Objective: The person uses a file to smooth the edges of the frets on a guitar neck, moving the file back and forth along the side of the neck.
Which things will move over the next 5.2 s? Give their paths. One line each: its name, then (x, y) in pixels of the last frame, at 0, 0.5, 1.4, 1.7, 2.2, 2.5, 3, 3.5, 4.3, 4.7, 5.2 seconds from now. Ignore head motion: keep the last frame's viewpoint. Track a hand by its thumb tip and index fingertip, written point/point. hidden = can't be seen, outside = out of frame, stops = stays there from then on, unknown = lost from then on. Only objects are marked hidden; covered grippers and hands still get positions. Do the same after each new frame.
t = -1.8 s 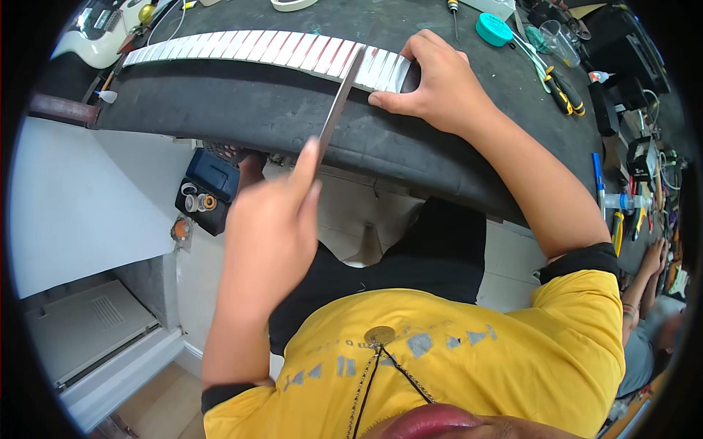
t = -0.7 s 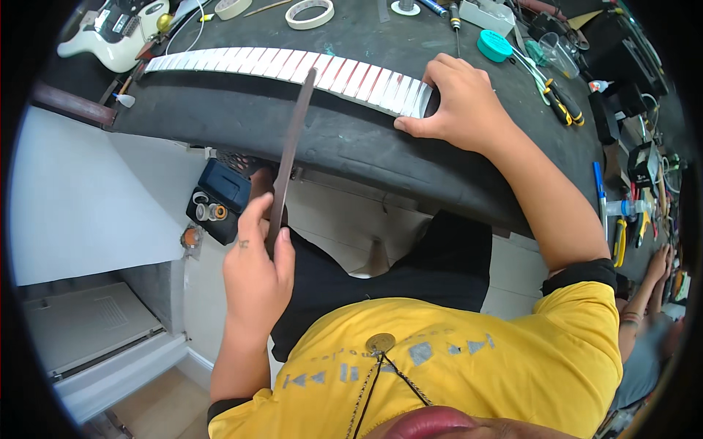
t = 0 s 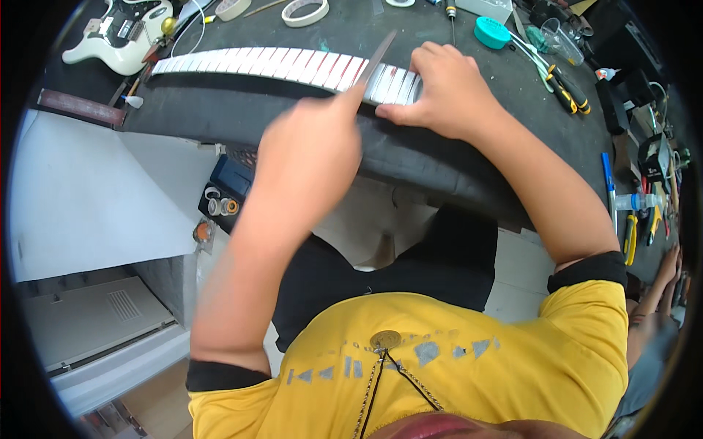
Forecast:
long metal fret file: (365, 77) (360, 86) (342, 146) (369, 60) (370, 57) (346, 136) (344, 145) (346, 136) (366, 70) (349, 130) (345, 142)
left hand: (341, 130)/(351, 97) (328, 152)/(342, 110) (323, 213)/(330, 164) (350, 100)/(353, 68) (347, 99)/(351, 67) (318, 214)/(325, 168) (320, 220)/(325, 175) (328, 209)/(332, 165) (348, 116)/(351, 85) (325, 210)/(330, 165) (321, 218)/(326, 174)

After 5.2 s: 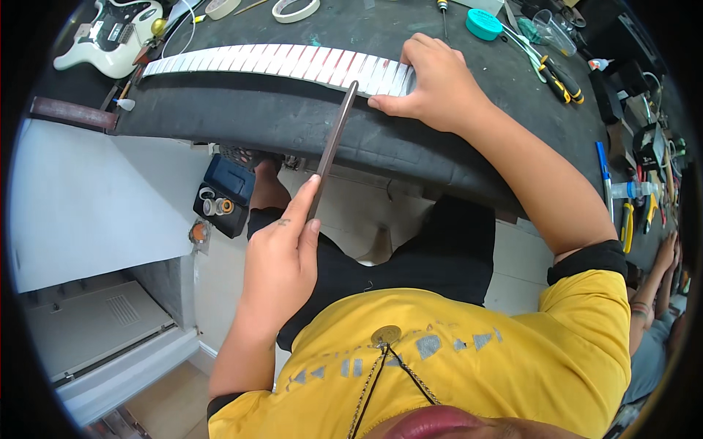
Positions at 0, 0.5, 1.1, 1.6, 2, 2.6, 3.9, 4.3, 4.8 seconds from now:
long metal fret file: (335, 134) (333, 129) (336, 126) (337, 131) (363, 68) (354, 88) (333, 122) (354, 83) (360, 62)
left hand: (313, 212)/(316, 167) (310, 210)/(314, 164) (308, 201)/(311, 161) (311, 205)/(318, 159) (341, 120)/(347, 91) (326, 160)/(334, 121) (309, 195)/(313, 149) (333, 148)/(338, 111) (339, 125)/(344, 87)
right hand: (377, 102)/(410, 68) (379, 99)/(411, 65) (367, 98)/(396, 63) (374, 98)/(406, 62) stops

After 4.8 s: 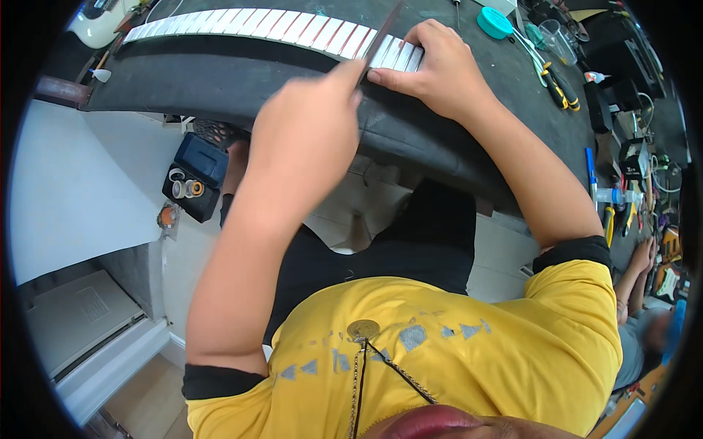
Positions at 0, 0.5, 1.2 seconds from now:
long metal fret file: (377, 43) (382, 24) (361, 78)
left hand: (345, 106)/(355, 66) (356, 86)/(360, 58) (329, 162)/(338, 115)

